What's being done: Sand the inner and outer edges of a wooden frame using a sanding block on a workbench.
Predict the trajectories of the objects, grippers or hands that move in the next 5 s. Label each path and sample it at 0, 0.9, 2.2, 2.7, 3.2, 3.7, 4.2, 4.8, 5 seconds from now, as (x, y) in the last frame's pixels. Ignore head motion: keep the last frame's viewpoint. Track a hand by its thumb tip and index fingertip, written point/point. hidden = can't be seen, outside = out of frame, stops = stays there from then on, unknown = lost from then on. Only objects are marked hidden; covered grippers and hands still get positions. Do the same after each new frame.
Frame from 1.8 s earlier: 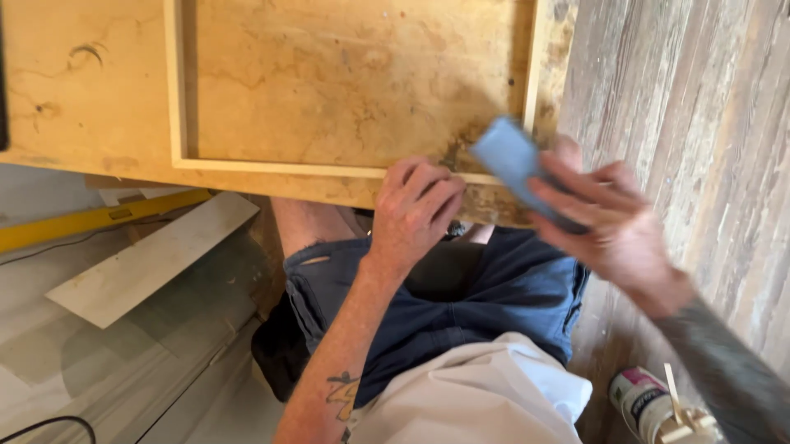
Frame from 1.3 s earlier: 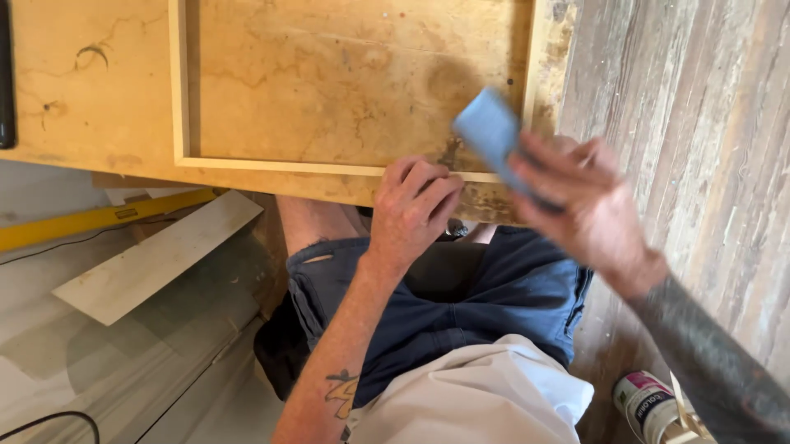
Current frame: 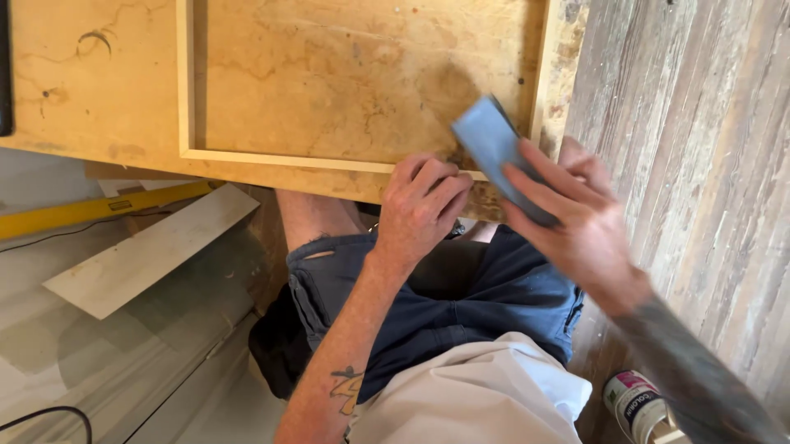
blue sanding block: (506, 160) (500, 139) (536, 152) (543, 159) (548, 161) (549, 158) (556, 157) (537, 153) (561, 151)
right hand: (508, 193)/(512, 163) (504, 179)/(509, 147) (532, 192)/(542, 162) (535, 193)/(545, 168) (539, 194)/(545, 170) (539, 193)/(544, 169) (544, 198)/(550, 172) (536, 200)/(545, 170) (555, 205)/(561, 169)

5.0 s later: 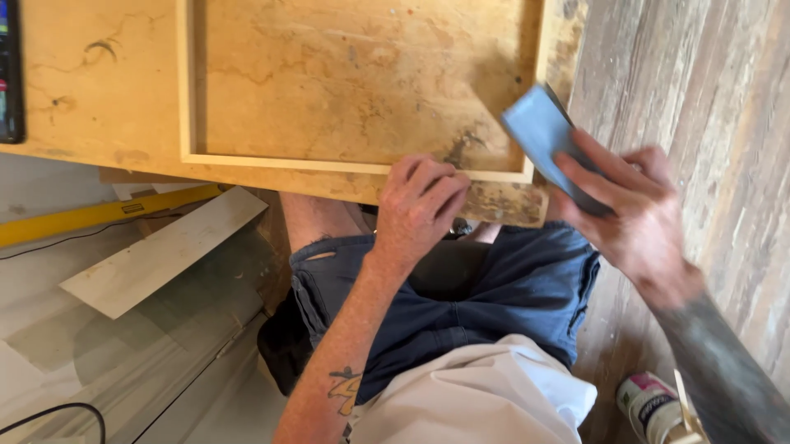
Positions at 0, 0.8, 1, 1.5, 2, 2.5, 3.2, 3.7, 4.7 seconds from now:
blue sanding block: (557, 149) (691, 309) (678, 319) (680, 294) (644, 227) (520, 143) (514, 107) (526, 152) (533, 125)
rectangular wooden frame: (364, 74) (381, 68) (381, 68) (379, 74) (375, 80) (360, 76) (354, 67) (356, 84) (359, 75)
left hand: (459, 178)/(461, 185) (491, 207)/(493, 197) (508, 210)/(509, 193) (524, 215)/(533, 184) (484, 183)/(481, 164) (480, 176)/(468, 172) (480, 176)/(462, 178) (480, 179)/(447, 193) (481, 179)/(448, 188)
right hand: (552, 204)/(557, 168) (698, 317)/(709, 288) (697, 330)/(708, 308) (708, 308)/(684, 277) (644, 268)/(658, 213) (526, 206)/(523, 177) (525, 186)/(522, 164) (533, 214)/(528, 183) (547, 201)/(536, 173)

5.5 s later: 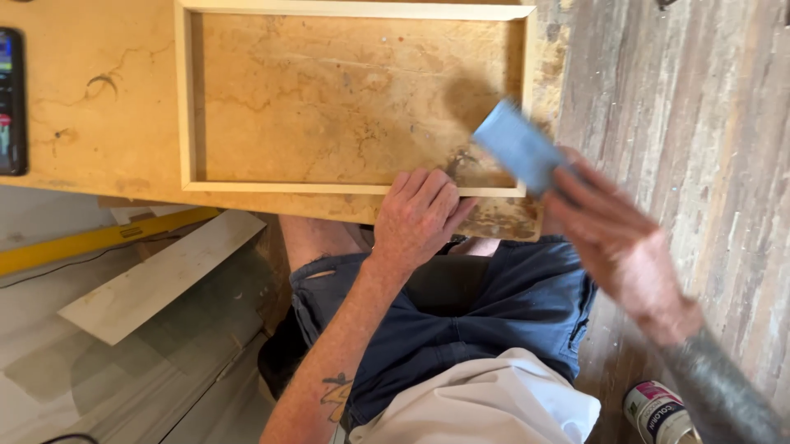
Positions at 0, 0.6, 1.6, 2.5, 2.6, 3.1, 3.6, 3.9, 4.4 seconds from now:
blue sanding block: (536, 159) (527, 166) (526, 156) (528, 155) (512, 142) (511, 151) (511, 159) (516, 163) (516, 170)
right hand: (554, 221)/(544, 192) (545, 229)/(535, 196) (536, 212)/(529, 192) (539, 213)/(532, 193) (537, 206)/(527, 188) (537, 212)/(528, 192) (537, 218)/(530, 195) (539, 220)/(529, 196) (544, 227)/(534, 203)

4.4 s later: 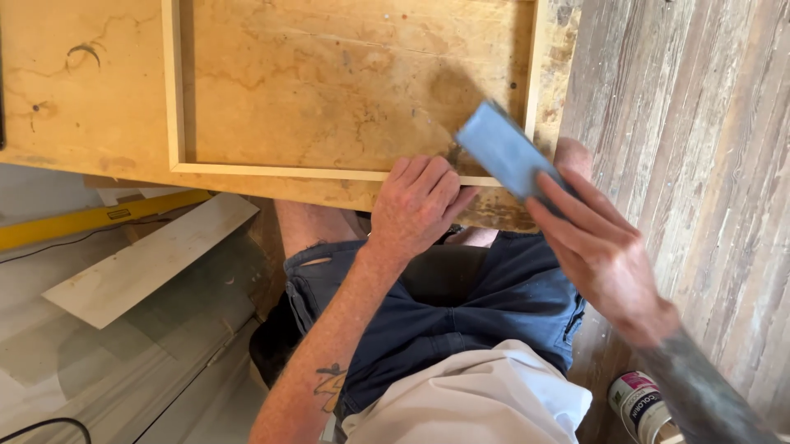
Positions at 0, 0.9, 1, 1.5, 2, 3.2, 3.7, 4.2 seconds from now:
blue sanding block: (517, 162) (522, 173) (539, 140) (550, 198) (662, 290) (672, 256) (614, 237) (493, 181)
rectangular wooden frame: (351, 78) (349, 74) (355, 78) (353, 80) (374, 68) (424, 34) (427, 55) (418, 54)
left hand: (475, 182)/(444, 193) (478, 182)/(442, 198) (477, 184)/(444, 197) (476, 187)/(442, 198) (502, 199)/(507, 187) (429, 215)/(458, 194) (471, 206)/(495, 199) (445, 196)/(448, 191)
right hand: (543, 221)/(535, 196) (551, 228)/(537, 205) (566, 213)/(551, 190) (588, 265)/(575, 241) (704, 322)/(670, 275) (710, 293)/(668, 242) (640, 265)/(631, 214) (503, 224)/(497, 195)

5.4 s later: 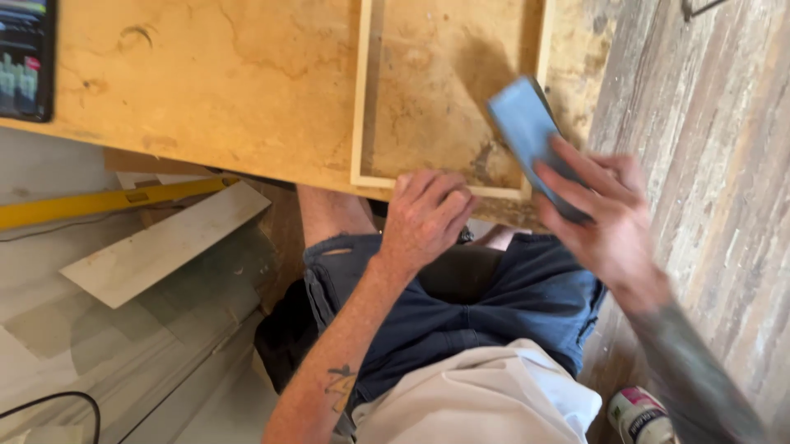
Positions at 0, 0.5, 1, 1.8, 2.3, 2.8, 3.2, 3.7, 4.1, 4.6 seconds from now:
blue sanding block: (541, 148) (545, 184) (519, 194) (508, 174) (544, 148) (533, 196) (539, 148) (546, 188) (537, 149) (549, 190)
right hand: (540, 214)/(536, 182) (541, 230)/(539, 202) (530, 236)/(526, 206) (518, 219)/(515, 193) (538, 216)/(538, 184) (533, 234)/(531, 209) (539, 212)/(538, 180) (545, 234)/(542, 206) (538, 215)/(537, 183) (541, 234)/(542, 207)

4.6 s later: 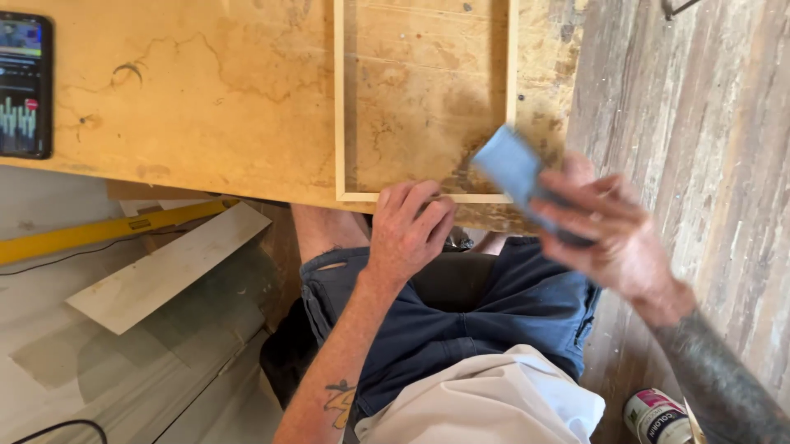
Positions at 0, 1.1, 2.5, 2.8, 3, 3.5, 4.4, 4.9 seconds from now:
blue sanding block: (532, 184) (487, 186) (497, 171) (501, 183) (533, 148) (525, 192) (532, 223) (656, 293)
left hand: (447, 195)/(444, 203) (445, 193)/(442, 202) (448, 193)/(443, 198) (449, 194)/(443, 200) (451, 194)/(444, 200) (444, 193)/(442, 201) (444, 194)/(433, 198) (489, 220)/(498, 198)
right hand: (528, 227)/(526, 201) (499, 224)/(494, 204) (522, 223)/(514, 195) (526, 226)/(516, 195) (542, 214)/(538, 181) (535, 228)/(527, 203) (557, 266)/(547, 240) (649, 316)/(671, 288)

